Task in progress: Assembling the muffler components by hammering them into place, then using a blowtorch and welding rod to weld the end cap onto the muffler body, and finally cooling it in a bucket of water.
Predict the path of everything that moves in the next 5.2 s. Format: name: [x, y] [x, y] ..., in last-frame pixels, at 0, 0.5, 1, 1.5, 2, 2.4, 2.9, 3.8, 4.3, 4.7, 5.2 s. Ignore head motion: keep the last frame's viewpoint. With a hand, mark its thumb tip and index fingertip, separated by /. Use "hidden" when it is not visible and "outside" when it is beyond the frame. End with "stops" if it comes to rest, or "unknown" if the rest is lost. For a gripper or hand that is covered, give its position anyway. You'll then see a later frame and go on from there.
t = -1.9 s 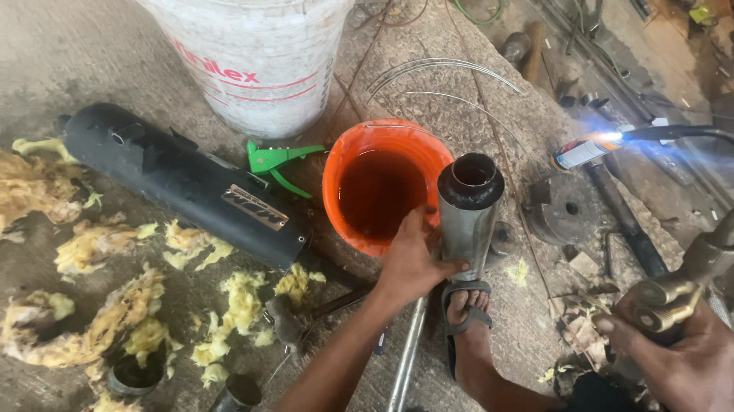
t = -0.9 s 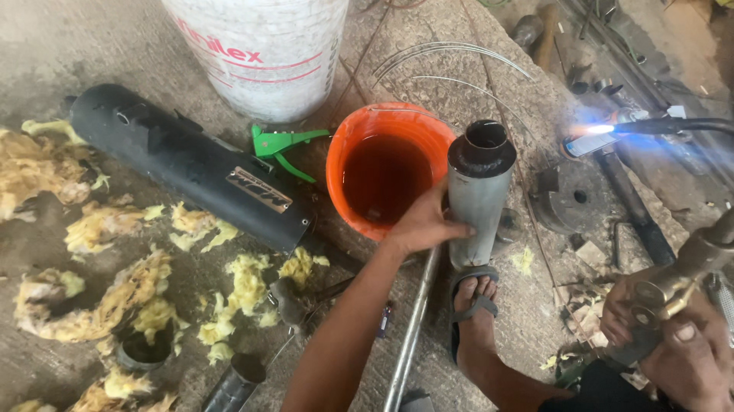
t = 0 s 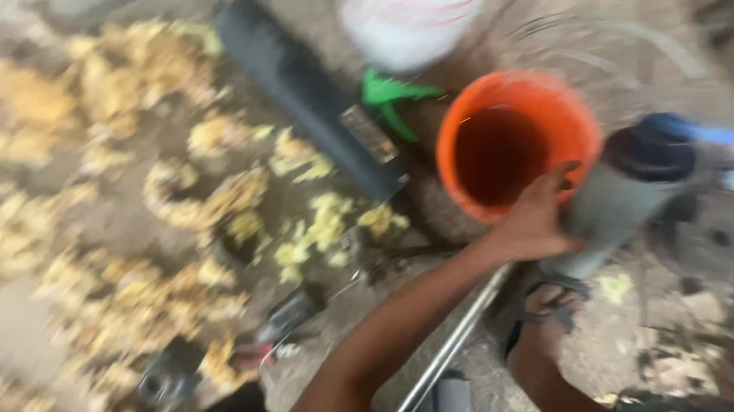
silver cylindrical muffler body: [619, 200] [586, 208] stops
brass gas welding torch: hidden hidden hidden outside [720, 322] [698, 324] [662, 325] [707, 331] [733, 335] stops
thin bent welding rod: [310, 315] [310, 315] [279, 341] [385, 333] [473, 233] [490, 222] [467, 224] [358, 152] [468, 121] [488, 165] [488, 161]
left hand: [584, 250]/[575, 171] [366, 186]/[347, 199] [332, 316]/[330, 316] [358, 345]/[352, 347] [438, 251]/[444, 240] [456, 231]/[461, 226] [436, 229]/[439, 220] [429, 185]/[431, 182] [414, 149]/[422, 146] [424, 189]/[433, 183] [354, 180]/[371, 186]
right hand: [558, 312]/[567, 297] [544, 308]/[556, 295] [540, 310]/[553, 293] [644, 349]/[638, 326] [698, 365]/[671, 370] [678, 365]/[645, 354] [643, 368]/[634, 301] [679, 366]/[645, 367] [704, 378]/[674, 386] [709, 376]/[667, 380] [708, 378]/[667, 374]

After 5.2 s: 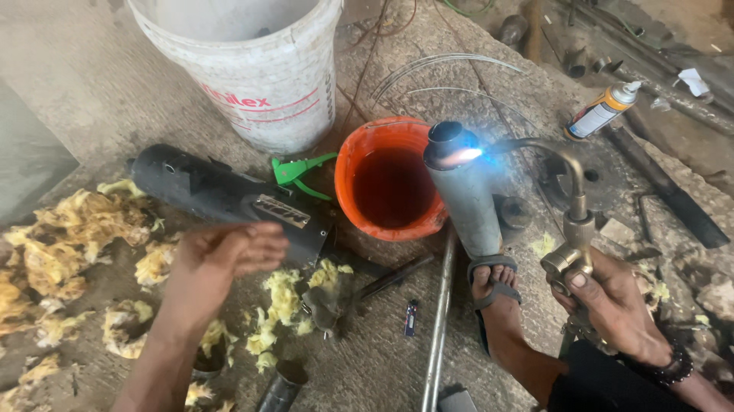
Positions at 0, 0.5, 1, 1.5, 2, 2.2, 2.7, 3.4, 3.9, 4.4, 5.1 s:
brass gas welding torch: [576, 243] [562, 248] [552, 241] [548, 240] stops
thin bent welding rod: [351, 192] [352, 188] [371, 206] [378, 204] [383, 204] stops
left hand: [262, 244]/[280, 243] [311, 270]/[319, 244] [336, 263]/[338, 252] [349, 261]/[350, 254] [352, 262]/[355, 255] stops
right hand: [570, 281]/[557, 293] [562, 288]/[550, 298] [548, 278]/[534, 244] [546, 277]/[532, 249] [542, 275]/[534, 232] [542, 275]/[527, 249] [542, 274]/[529, 263] [541, 271]/[523, 258] [542, 267]/[527, 276] [541, 269]/[532, 233] [541, 269]/[531, 231]

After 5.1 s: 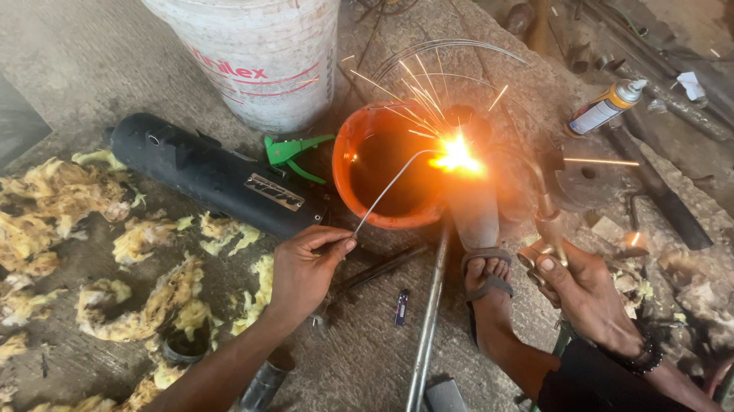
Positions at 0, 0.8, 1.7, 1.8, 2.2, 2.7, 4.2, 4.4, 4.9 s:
brass gas welding torch: [548, 235] [548, 233] [547, 233] [548, 233] [548, 234] [547, 234] [581, 229] [561, 228] [554, 265]
thin bent welding rod: [387, 189] [387, 188] [386, 191] [386, 191] [386, 190] [385, 189] [169, 278] [174, 288] [156, 332]
left hand: [353, 249]/[356, 242] [353, 249]/[356, 243] [353, 248]/[356, 241] [352, 248]/[356, 243] [351, 249]/[354, 243] [352, 249]/[354, 242] [175, 302]/[160, 301] [161, 295]/[147, 295] [194, 296]/[189, 262]
right hand: [544, 265]/[535, 226] [543, 265]/[524, 270] [541, 264]/[537, 224] [542, 264]/[536, 223] [540, 265]/[540, 218] [541, 264]/[530, 225] [562, 218]/[568, 242] [547, 230]/[554, 241] [481, 234]/[480, 181]

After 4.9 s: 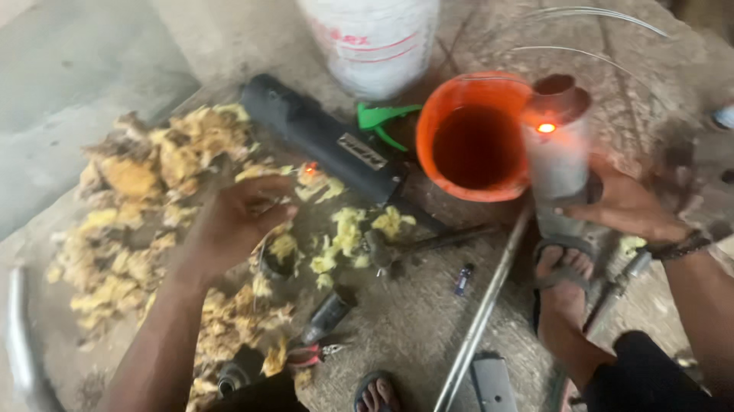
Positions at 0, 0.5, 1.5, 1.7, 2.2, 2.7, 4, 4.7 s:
silver cylindrical muffler body: [557, 158] [590, 124] [350, 275] [350, 308] [354, 347] [358, 355] [371, 336] [372, 336]
thin bent welding rod: [262, 246] [257, 266] stops
ball-peen hammer: [413, 246] [413, 246] [413, 246] [413, 246] [418, 256] [459, 264] [443, 284] [445, 282]
left hand: [295, 216]/[294, 192] [393, 270]/[399, 211] [377, 303]/[352, 248] [371, 332]/[351, 287] [377, 369]/[356, 331] [376, 369]/[357, 325] [392, 364]/[373, 322] [389, 365]/[373, 320]
right hand: [560, 216]/[571, 163] [547, 190]/[627, 117] [406, 339]/[377, 286] [449, 294]/[433, 267] [438, 263]/[440, 251] [481, 290]/[486, 287] [476, 310]/[458, 274] [480, 312]/[460, 274]

